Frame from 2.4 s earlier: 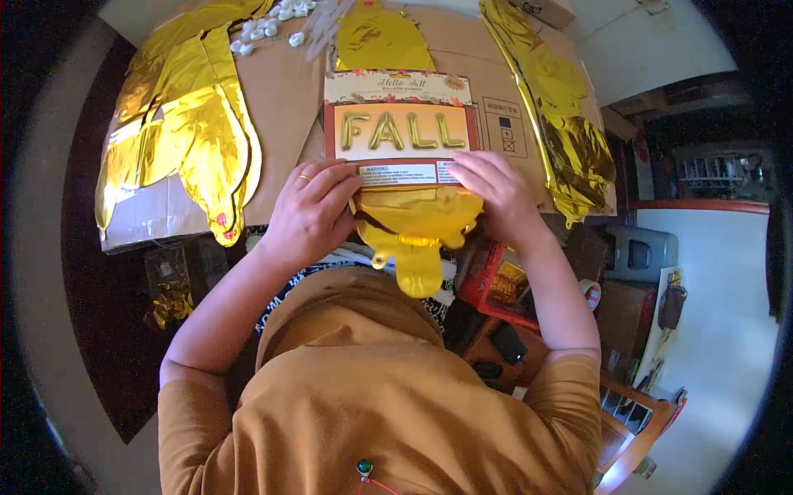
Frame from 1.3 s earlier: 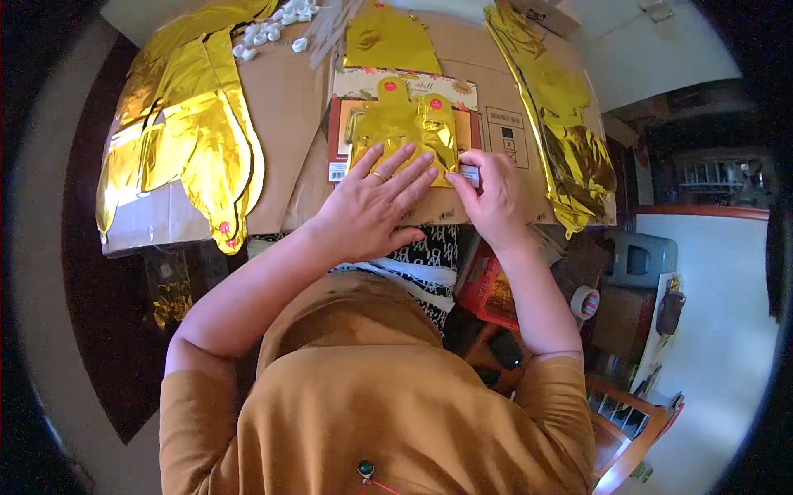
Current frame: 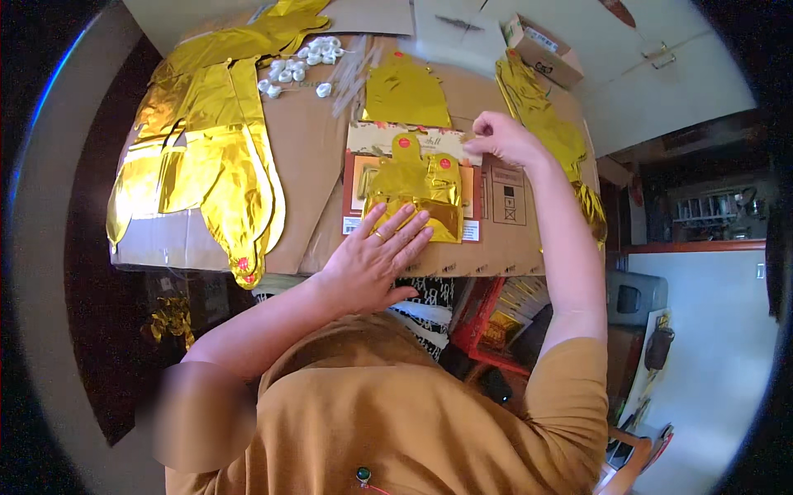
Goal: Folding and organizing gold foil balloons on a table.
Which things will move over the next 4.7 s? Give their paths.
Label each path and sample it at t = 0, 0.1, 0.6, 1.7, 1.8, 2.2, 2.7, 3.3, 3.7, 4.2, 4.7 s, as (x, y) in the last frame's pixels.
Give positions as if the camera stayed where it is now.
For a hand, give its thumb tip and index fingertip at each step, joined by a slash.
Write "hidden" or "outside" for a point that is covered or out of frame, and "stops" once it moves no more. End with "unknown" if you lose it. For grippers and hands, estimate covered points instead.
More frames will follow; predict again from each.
FALL printed card with white back: (413, 181) (436, 147) (450, 195) (416, 202) (416, 202) (416, 202) (416, 202) (416, 202) (430, 215) (428, 244) (434, 268)
folded bunch of gold foil balloons: (413, 179) (413, 179) (413, 179) (405, 115) (406, 110) (415, 110) (410, 198) (413, 212) (418, 217) (422, 244) (433, 261)
left hand: (413, 296)/(428, 227) (412, 295)/(427, 229) (397, 332)/(419, 314) (422, 249)/(430, 202) (422, 249)/(431, 203) (421, 249)/(430, 203) (397, 245)/(395, 221) (412, 219)/(404, 153) (407, 232)/(402, 163) (407, 268)/(401, 192) (368, 212)/(390, 176)
right hand: (467, 144)/(472, 130) (493, 106)/(499, 95) (502, 151)/(505, 142) (427, 112)/(436, 116) (428, 112)/(434, 114) (440, 137)/(431, 125) (450, 185)/(434, 180) (457, 187)/(438, 154) (425, 211)/(442, 154) (451, 290)/(456, 233) (471, 301)/(471, 264)

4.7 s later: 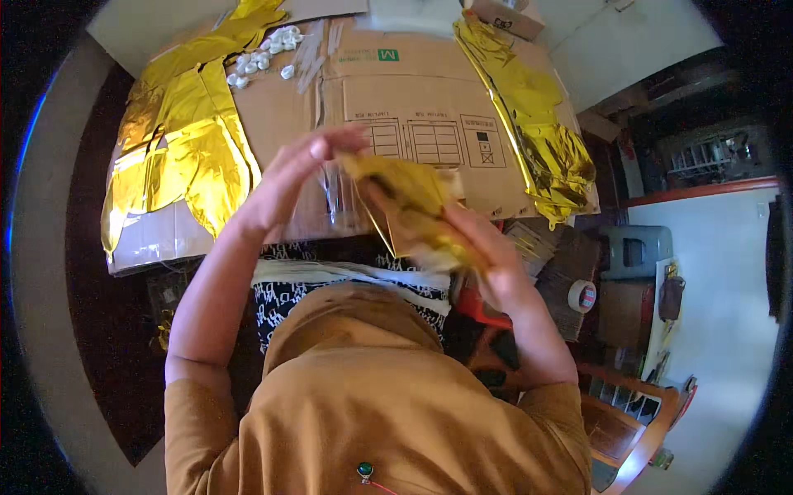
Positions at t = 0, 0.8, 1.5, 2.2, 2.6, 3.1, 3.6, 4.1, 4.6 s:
FALL printed card with white back: (419, 220) (472, 204) (462, 207) (446, 202) (447, 194) (447, 215) (446, 227) (449, 224) (426, 222)
folded bunch of gold foil balloons: (411, 204) (444, 175) (455, 132) (444, 187) (442, 176) (446, 179) (446, 188) (447, 184) (432, 188)
left hand: (336, 160)/(359, 134) (429, 179)/(429, 113) (431, 123)/(437, 112) (385, 217)/(390, 161) (391, 211)/(399, 156) (385, 206)/(398, 148) (386, 221)/(400, 187) (394, 251)/(395, 268) (380, 252)/(393, 245)
right hand: (460, 246)/(455, 208) (496, 224)/(475, 206) (475, 235)/(462, 219) (453, 294)/(458, 283) (446, 222)/(440, 189) (464, 196)/(456, 163) (449, 231)/(440, 203) (470, 212)/(463, 189) (452, 217)/(448, 192)

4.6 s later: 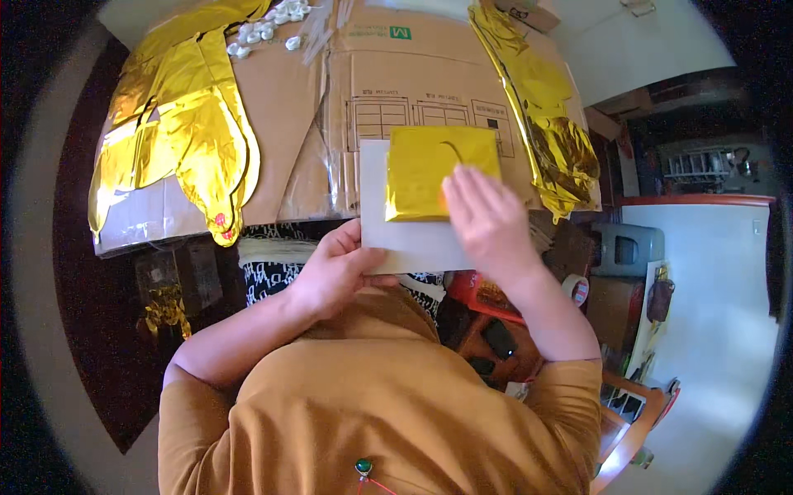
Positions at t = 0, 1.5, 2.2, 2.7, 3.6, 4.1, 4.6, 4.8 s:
FALL printed card with white back: (431, 207) (405, 161) stops
folded bunch of gold foil balloons: (442, 172) (404, 113) (404, 113) (401, 113) (411, 112) (409, 112) (411, 113) (415, 116)
left hand: (382, 236)/(395, 228) (331, 173)/(321, 165) (340, 170)/(350, 150) (349, 201)/(360, 180) (353, 189)/(346, 173) (371, 180)/(355, 146) stops
right hand: (459, 203)/(456, 177) (465, 169)/(490, 140) (403, 203)/(412, 169) (455, 179)/(461, 178) (470, 172)/(467, 168) (468, 172)/(464, 168) (463, 176)/(460, 168) (461, 177)/(467, 162)

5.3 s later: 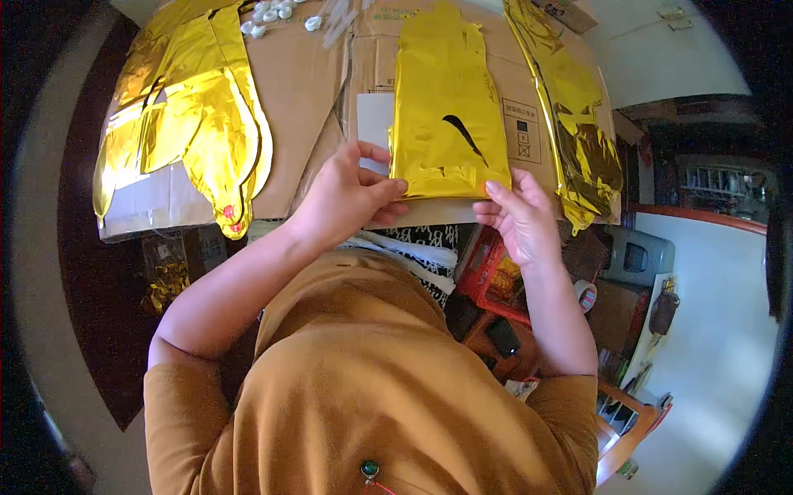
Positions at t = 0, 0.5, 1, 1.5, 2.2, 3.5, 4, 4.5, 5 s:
left hand: (400, 180)/(386, 160) (397, 192)/(393, 187) (401, 187)/(395, 188) (399, 189)/(389, 199) (398, 191)/(389, 200) (370, 205)/(401, 188) (369, 220)/(403, 194) (364, 226)/(404, 196) (363, 225)/(403, 195)
right hand: (491, 182)/(494, 169) (486, 200)/(477, 185) (487, 198)/(480, 189) (492, 194)/(485, 188) (494, 182)/(498, 190) (485, 173)/(491, 180) (491, 181)/(495, 184) (490, 184)/(495, 188) (454, 211)/(467, 183)

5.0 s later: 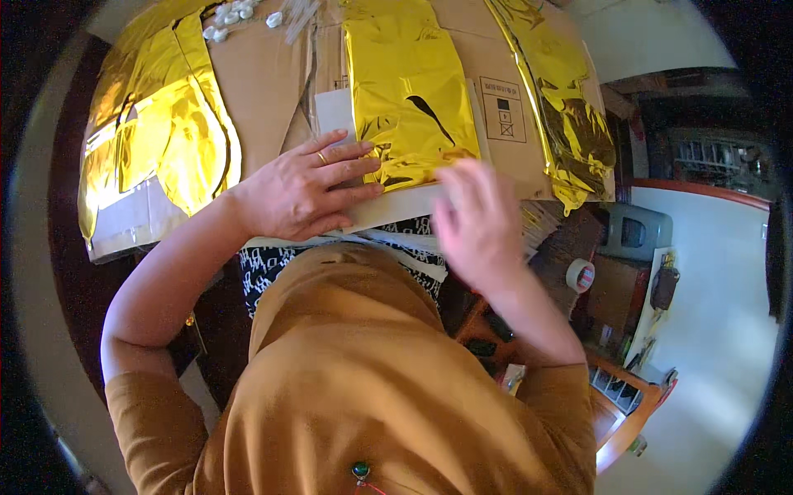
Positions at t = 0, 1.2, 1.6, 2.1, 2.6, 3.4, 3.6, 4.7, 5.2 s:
left hand: (341, 222)/(379, 187) (378, 88)/(387, 37) (424, 160)/(436, 107) (424, 165)/(434, 111) (448, 220)/(477, 164) (446, 153)/(481, 116) (437, 182)/(473, 141) (373, 167)/(404, 111) (396, 140)/(425, 91)
right hand: (434, 200)/(446, 170) (388, 230)/(378, 186) (383, 247)/(384, 195) (403, 231)/(433, 173) (394, 233)/(400, 188) (399, 235)/(396, 178) (400, 234)/(396, 177) (385, 237)/(374, 181) (398, 228)/(372, 184)

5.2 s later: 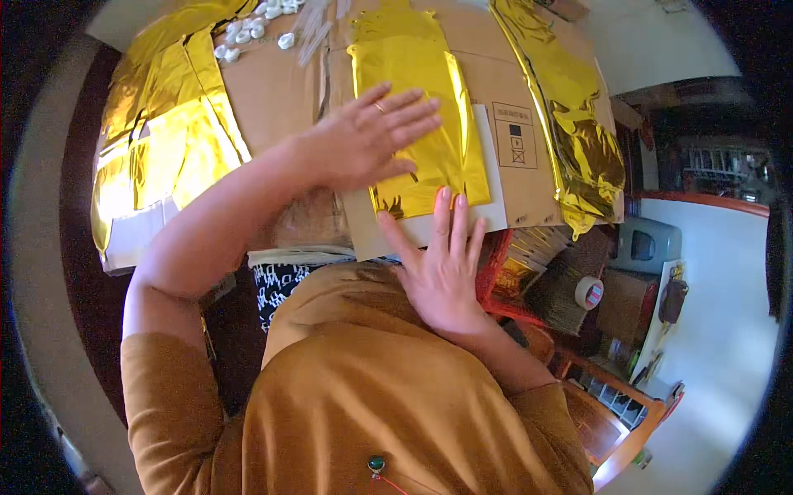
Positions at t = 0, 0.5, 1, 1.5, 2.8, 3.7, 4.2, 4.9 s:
FALL printed card with white back: (419, 177) (419, 177) (419, 177) (395, 220) (395, 310) (388, 330) (393, 271) (410, 177)
folded bunch of gold foil balloons: (415, 115) (415, 115) (415, 115) (404, 148) (405, 268) (395, 324) (403, 251) (421, 161)
left hand: (408, 165)/(436, 116) (452, 192)/(483, 155) (433, 161)/(466, 135) (326, 247)/(343, 250) (354, 267)/(348, 219) (334, 304)/(324, 293) (338, 208)/(335, 190) (409, 173)/(399, 106)
right hand: (410, 251)/(385, 210) (398, 264)/(397, 204) (434, 242)/(452, 201) (446, 270)/(433, 240) (453, 296)/(475, 226) (458, 315)/(458, 304) (464, 212)/(451, 200) (479, 121)/(501, 109)

